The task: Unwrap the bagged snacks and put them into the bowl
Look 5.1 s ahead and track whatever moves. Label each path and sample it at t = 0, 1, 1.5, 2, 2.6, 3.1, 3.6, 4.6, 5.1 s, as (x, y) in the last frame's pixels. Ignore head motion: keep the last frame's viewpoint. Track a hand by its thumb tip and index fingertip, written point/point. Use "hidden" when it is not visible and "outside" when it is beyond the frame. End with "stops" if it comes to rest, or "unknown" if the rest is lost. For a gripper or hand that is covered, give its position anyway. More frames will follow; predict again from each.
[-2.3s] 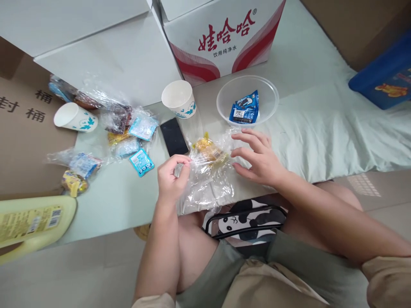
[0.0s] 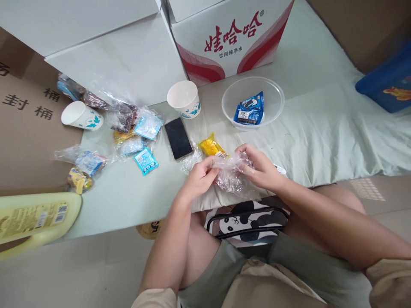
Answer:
clear plastic bag: (230, 173) (208, 150) (192, 102) (188, 91) (184, 80) stops
yellow snack wrapper: (211, 148) (211, 148) (211, 148) (211, 148) (221, 158) (216, 148) (205, 142) (214, 147) (213, 146)
white utility knife: (280, 169) (280, 169) (280, 169) (280, 169) (263, 161) (253, 156) (251, 151) (239, 162) (240, 159)
left hand: (223, 167)/(223, 163) (197, 158)/(188, 150) (174, 148)/(172, 146) (170, 142)/(168, 148) (194, 152)/(193, 157) (218, 147)/(208, 138) (202, 144)/(198, 140) (220, 153)/(208, 146) (211, 151)/(202, 145)
right hand: (233, 164)/(234, 161) (215, 156)/(216, 152) (188, 117)/(189, 112) unknown

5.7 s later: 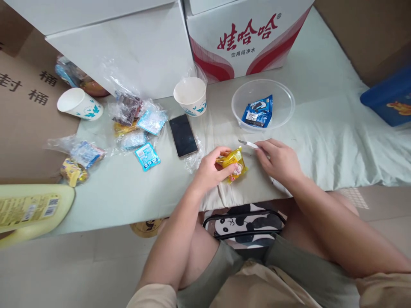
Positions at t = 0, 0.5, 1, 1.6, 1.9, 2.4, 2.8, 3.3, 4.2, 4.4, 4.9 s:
yellow snack wrapper: (233, 163) (222, 159) (230, 158) (227, 157) (229, 158) (238, 174) (230, 177) (238, 186) (241, 185) (242, 185) (230, 174)
white utility knife: (254, 147) (252, 149) (259, 145) (252, 157) (262, 148) (271, 150) stops
left hand: (238, 165)/(230, 152) (222, 155)/(218, 141) (227, 164)/(223, 150) (223, 157)/(216, 149) (224, 155)/(216, 147) (238, 172)/(228, 167) (239, 169)/(233, 164) (237, 170)/(236, 172) (243, 167)/(240, 165) (244, 166)/(241, 169) (226, 148)/(224, 158)
right hand: (257, 150)/(252, 148) (256, 151)/(252, 149) (261, 148)/(253, 146) (253, 157)/(244, 157) (262, 148)/(259, 147) (249, 162)/(243, 165) (240, 170)/(236, 171) (241, 167)/(239, 171) (240, 164)/(238, 166) (240, 165)/(239, 170) (245, 173)/(244, 178)

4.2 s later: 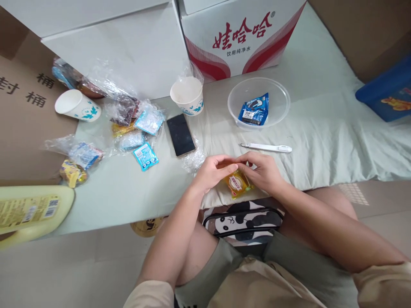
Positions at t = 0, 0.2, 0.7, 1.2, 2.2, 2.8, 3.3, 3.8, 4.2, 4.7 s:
yellow snack wrapper: (237, 182) (237, 182) (226, 172) (216, 165) (231, 165) (231, 177) (231, 185) (228, 181) (227, 172) (226, 170)
small oval yellow cake: hidden hidden hidden hidden hidden hidden hidden hidden (229, 164) (243, 155)
left hand: (239, 165)/(236, 163) (240, 164)/(238, 167) (222, 146)/(220, 157) (195, 139)/(197, 148) (222, 153)/(226, 160) (231, 158)/(232, 166) (237, 164)/(235, 173) (236, 162)/(234, 170) (228, 163)/(228, 155) (219, 163)/(218, 154)
right hand: (236, 162)/(235, 165) (237, 163)/(235, 168) (241, 171)/(240, 176) (247, 170)/(244, 175) (241, 165)/(232, 168) (235, 168)/(231, 171) (232, 174)/(240, 180) (228, 180)/(243, 183) (232, 171)/(230, 168) (245, 155)/(247, 154)

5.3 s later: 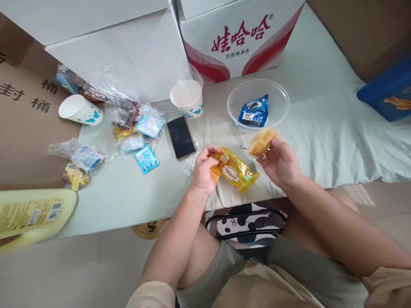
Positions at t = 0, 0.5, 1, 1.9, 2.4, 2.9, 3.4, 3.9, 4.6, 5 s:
yellow snack wrapper: (234, 170) (226, 168) (226, 167) (233, 154) (235, 152) (233, 156) (233, 159) (233, 159) (234, 164) (236, 159)
small oval yellow cake: (262, 142) (267, 135) (248, 117) stops
left hand: (221, 164)/(217, 154) (210, 161)/(207, 152) (212, 161)/(209, 153) (222, 154)/(213, 146) (224, 154)/(215, 147) (224, 155)/(218, 149) (221, 155)/(216, 148) (223, 154)/(219, 152) (231, 163)/(229, 162) (228, 156)/(228, 158)
right hand: (269, 138)/(270, 145) (269, 132)/(271, 139) (265, 133)/(270, 141) (242, 158)/(242, 157) (242, 159)/(246, 162) (239, 162)/(242, 165) (239, 164)/(239, 165) (240, 164)/(239, 165) (236, 171)/(238, 173) (242, 161)/(241, 161)

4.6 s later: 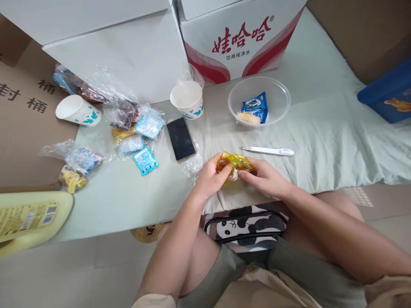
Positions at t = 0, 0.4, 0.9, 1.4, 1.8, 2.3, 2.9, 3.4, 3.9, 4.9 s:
yellow snack wrapper: (235, 165) (237, 160) (238, 162) (235, 164) (240, 163) (240, 166) (240, 150) (234, 157) (200, 142) (233, 140)
left hand: (231, 165)/(230, 164) (228, 157)/(228, 159) (236, 164)/(230, 158) (232, 162)/(233, 156) (228, 163)/(230, 154) (237, 169)/(234, 157) (226, 157)/(219, 150) (231, 153)/(228, 152) (201, 140)/(206, 144) (225, 151)/(213, 137)
right hand: (237, 173)/(238, 175) (243, 162)/(242, 162) (243, 162)/(240, 159) (240, 166)/(239, 164) (253, 156)/(245, 152) (253, 160)/(247, 163) (247, 157)/(253, 153) (242, 159)/(245, 156) (254, 145)/(248, 149) (241, 150)/(237, 149)

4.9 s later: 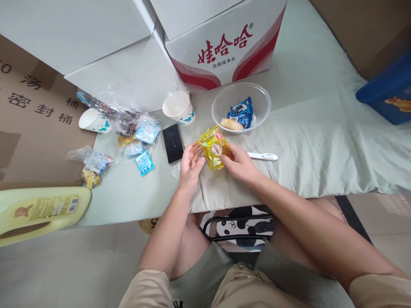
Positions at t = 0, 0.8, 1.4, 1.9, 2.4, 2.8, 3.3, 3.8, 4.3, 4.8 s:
yellow snack wrapper: (214, 147) (214, 147) (222, 141) (240, 111) (235, 114) (225, 120) stops
light blue square snack packet: (145, 163) (145, 163) (145, 163) (145, 163) (145, 163) (145, 163) (145, 163) (143, 168) (169, 150) (235, 110)
left hand: (203, 158)/(196, 144) (204, 157)/(201, 148) (204, 155)/(205, 150) (192, 151)/(205, 157) (192, 151)/(204, 159) (193, 155)/(201, 158) unknown
right hand: (220, 156)/(218, 155) (219, 158)/(217, 155) (231, 149)/(230, 145) (254, 108)/(250, 105) (249, 108)/(244, 113) (242, 101)/(239, 102) (141, 175)/(139, 173) (151, 179)/(144, 180) (162, 159)/(147, 155) (221, 114)/(216, 105)

